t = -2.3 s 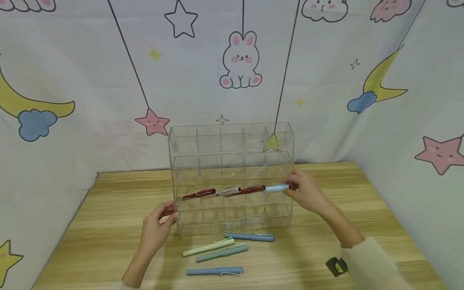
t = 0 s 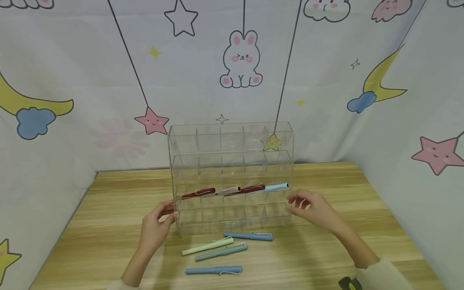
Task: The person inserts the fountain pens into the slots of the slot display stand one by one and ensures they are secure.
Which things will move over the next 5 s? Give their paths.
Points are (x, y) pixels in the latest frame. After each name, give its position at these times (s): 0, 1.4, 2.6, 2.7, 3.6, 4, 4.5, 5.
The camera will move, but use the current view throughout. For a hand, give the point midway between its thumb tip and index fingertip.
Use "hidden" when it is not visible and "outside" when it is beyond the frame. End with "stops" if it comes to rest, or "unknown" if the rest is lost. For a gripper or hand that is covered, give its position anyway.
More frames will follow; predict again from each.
blue fountain pen: (249, 236) (249, 236) (257, 232) (265, 226) (316, 194) (300, 188) (290, 188) (287, 187)
right hand: (282, 205) (262, 236) (274, 229) (280, 225) (328, 196) (312, 190) (299, 186) (294, 184)

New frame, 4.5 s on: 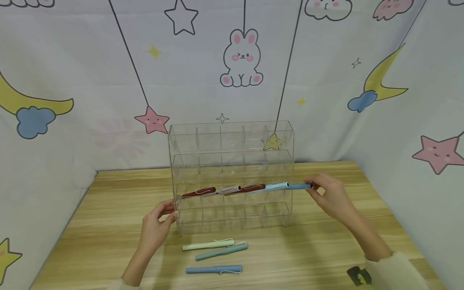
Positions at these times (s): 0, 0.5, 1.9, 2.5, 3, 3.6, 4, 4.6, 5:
blue fountain pen: (214, 269) (214, 269) (214, 269) (214, 269) (214, 269) (214, 269) (215, 272) (218, 264) (222, 230)
right hand: (299, 185) (294, 183) (299, 181) (279, 214) (239, 254) (230, 270) (232, 270) (234, 260) (238, 233)

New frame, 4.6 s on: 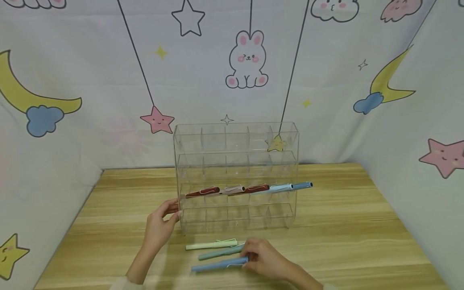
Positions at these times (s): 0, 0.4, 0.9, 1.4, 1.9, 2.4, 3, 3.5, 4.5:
blue fountain pen: (221, 264) (225, 230) (217, 218) (210, 217) (205, 219) stops
right hand: (237, 261) (241, 234) (230, 221) (220, 219) (214, 218) (211, 217) (213, 217) (212, 217) (233, 249)

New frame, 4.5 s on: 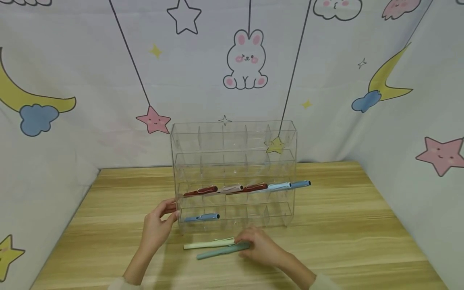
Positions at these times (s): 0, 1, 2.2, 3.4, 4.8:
sage green fountain pen: (223, 251) (224, 252) (246, 220) (227, 215) (224, 217)
right hand: (232, 248) (236, 247) (260, 218) (234, 214) (235, 213)

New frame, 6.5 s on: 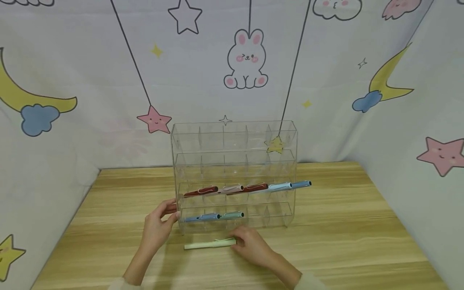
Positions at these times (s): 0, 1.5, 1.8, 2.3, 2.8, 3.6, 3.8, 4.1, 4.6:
pale yellow fountain pen: (210, 244) (242, 235) (264, 219) (267, 211) (250, 214) stops
right hand: (225, 240) (255, 227) (277, 215) (278, 206) (258, 210) stops

